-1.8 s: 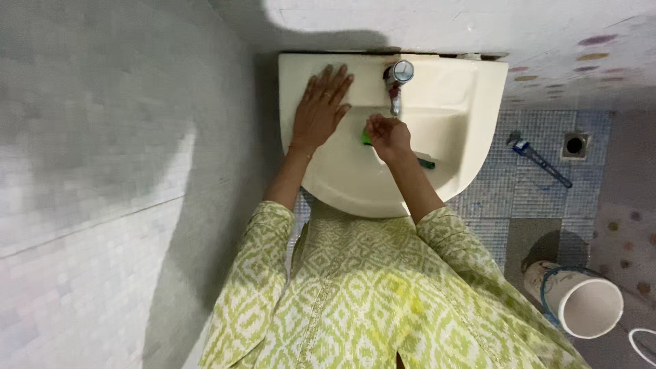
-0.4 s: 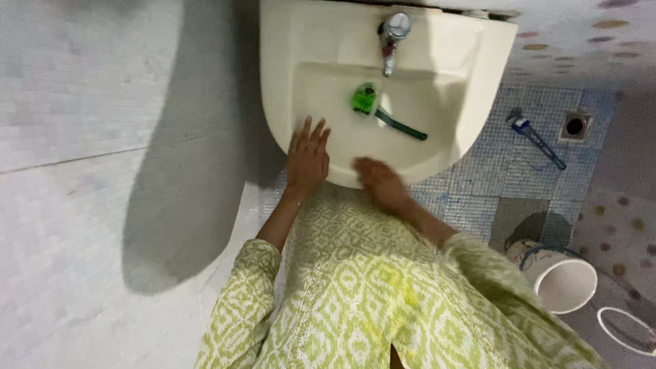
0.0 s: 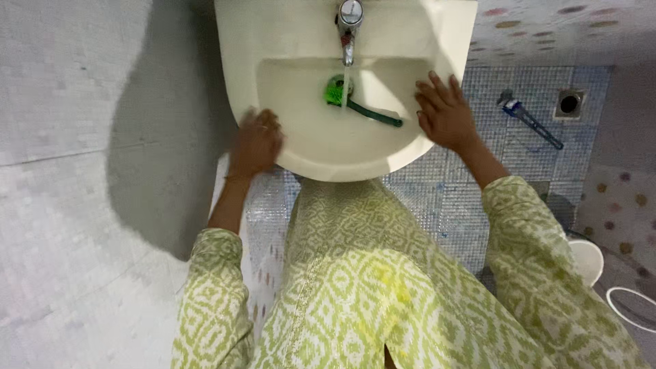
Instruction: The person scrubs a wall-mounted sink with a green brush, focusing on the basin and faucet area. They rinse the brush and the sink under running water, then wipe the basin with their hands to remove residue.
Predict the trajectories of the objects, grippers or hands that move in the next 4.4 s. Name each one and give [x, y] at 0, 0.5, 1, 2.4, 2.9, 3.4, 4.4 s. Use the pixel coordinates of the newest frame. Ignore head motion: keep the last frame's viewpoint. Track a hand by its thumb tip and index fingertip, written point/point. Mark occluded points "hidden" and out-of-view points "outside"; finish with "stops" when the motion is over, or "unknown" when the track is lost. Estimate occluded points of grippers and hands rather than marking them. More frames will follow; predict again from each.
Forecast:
green scrub brush with dark handle: [363, 110] [328, 116] [346, 128] [319, 113] [319, 112] [338, 106] [348, 118]
left hand: [286, 141]/[281, 128] [333, 142]/[330, 128] [321, 63]/[339, 72] [302, 148]/[303, 135] [299, 105]/[300, 93] [317, 121]/[321, 108] [323, 136]/[324, 114]
right hand: [416, 117]/[416, 96] [344, 123]/[345, 121] [340, 80]/[336, 73] [328, 163]/[337, 148] [329, 104]/[324, 107] [318, 156]/[317, 145] [356, 156]/[362, 161]

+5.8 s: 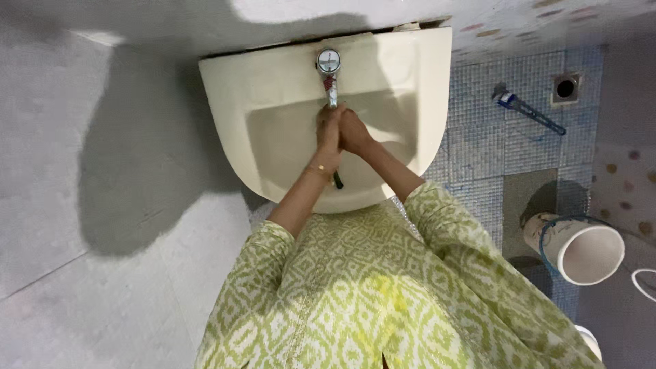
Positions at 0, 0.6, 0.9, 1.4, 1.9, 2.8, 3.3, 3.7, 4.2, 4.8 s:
green scrub brush with dark handle: [331, 156] [331, 156] [331, 156] [331, 156] [331, 156] [331, 156] [313, 150] [320, 152] stops
left hand: [336, 107]/[335, 107] [330, 113]/[332, 121] [308, 108]/[332, 107] [265, 100]/[255, 76] [317, 132]/[311, 116] [289, 199]/[284, 183] [326, 180]/[321, 167] [290, 108]/[298, 104] [278, 104]/[296, 99] [346, 177]/[344, 168]
right hand: [329, 130]/[325, 126] [334, 154]/[332, 140] [323, 108]/[320, 112] [387, 87]/[404, 62] [312, 145]/[315, 117] [394, 147]/[380, 145] [333, 189]/[334, 181] [307, 108]/[302, 114] [295, 98]/[292, 100] [346, 192]/[342, 181]

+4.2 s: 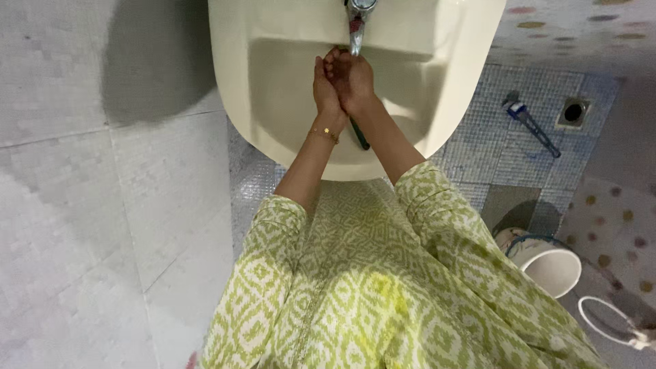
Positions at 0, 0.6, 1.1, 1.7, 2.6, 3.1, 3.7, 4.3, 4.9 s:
green scrub brush with dark handle: [352, 119] [352, 119] [403, 98] [338, 114] stops
left hand: [318, 58]/[338, 57] [371, 153]/[371, 143] [294, 98]/[301, 82] [306, 97]/[307, 85] [337, 59]/[343, 62] [349, 71]/[349, 44] [325, 65]/[335, 71] [273, 114]/[275, 107] [304, 150]/[302, 150]
right hand: [340, 55]/[336, 56] [364, 169]/[363, 157] [433, 134]/[435, 122] [335, 65]/[329, 71] [436, 41]/[438, 25] [345, 74]/[363, 47] [346, 70]/[339, 68] [412, 122]/[409, 100] [307, 126]/[311, 129]

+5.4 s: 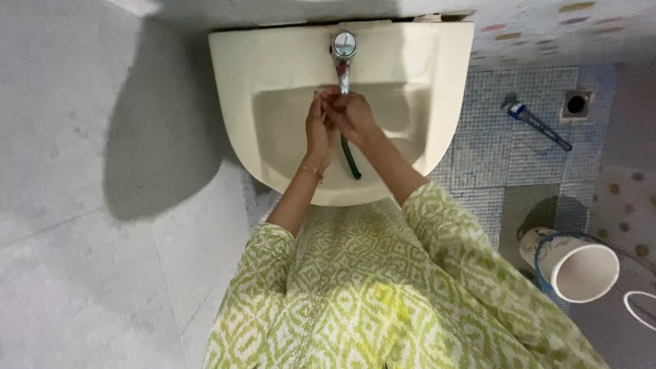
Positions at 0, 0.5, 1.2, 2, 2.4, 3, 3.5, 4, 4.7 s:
left hand: [317, 98]/[331, 100] [343, 94]/[346, 98] [279, 93]/[257, 59] [320, 110]/[318, 93] [366, 94]/[365, 87] [330, 96]/[345, 101] [334, 92]/[344, 99] [319, 105]/[343, 100] [317, 65]/[300, 34]
right hand: [336, 101]/[330, 94] [349, 127]/[347, 121] [323, 94]/[302, 95] [388, 88]/[386, 89] [370, 77]/[353, 77] [353, 100]/[344, 96] [355, 135]/[346, 114] [343, 96]/[338, 98] [403, 83]/[440, 43]

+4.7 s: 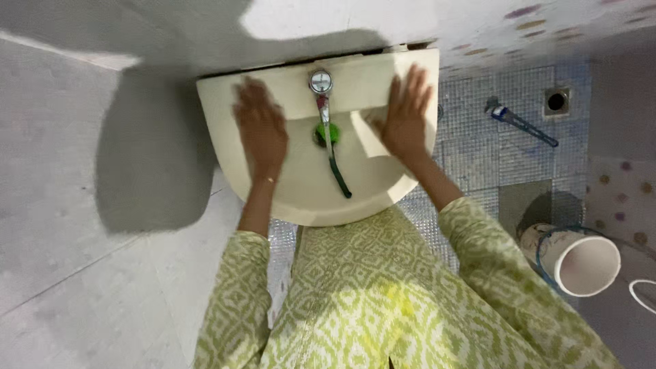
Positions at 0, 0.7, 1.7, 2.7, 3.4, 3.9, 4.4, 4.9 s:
green scrub brush with dark handle: [333, 163] [333, 163] [358, 165] [326, 172] stops
left hand: [282, 109]/[261, 85] [274, 153]/[274, 140] [286, 183]/[292, 168] [303, 133]/[302, 148] [278, 132]/[310, 118] [289, 138]/[323, 129] [299, 135]/[304, 137] [305, 129]/[313, 131]
right hand: [367, 117]/[394, 78] [313, 123]/[302, 125] [379, 180]/[384, 180] [308, 162]/[306, 163] [289, 172]/[282, 157] [301, 148]/[290, 135] [315, 119]/[306, 128] [320, 126]/[312, 130]

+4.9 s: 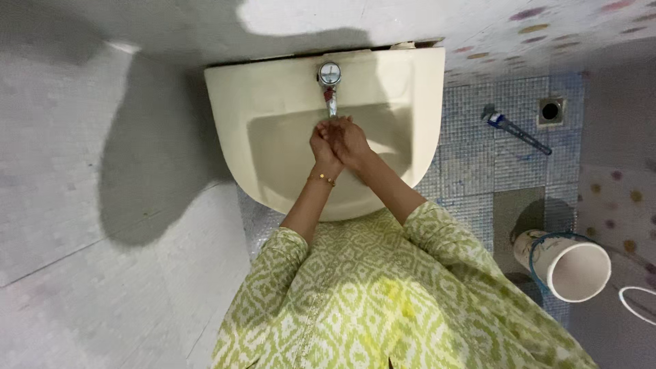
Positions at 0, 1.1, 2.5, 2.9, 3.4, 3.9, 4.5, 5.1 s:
left hand: [321, 123]/[330, 125] [318, 126]/[325, 131] [272, 163]/[264, 146] [268, 167]/[249, 148] [277, 165]/[260, 146] [318, 166]/[315, 152] [312, 143]/[318, 146] [337, 135]/[339, 142]
right hand: [337, 121]/[329, 124] [334, 126]/[332, 127] [331, 130]/[321, 130] [293, 218]/[288, 197] [435, 158]/[428, 145] [330, 140]/[324, 144] [321, 144]/[315, 147] [358, 113]/[383, 85]

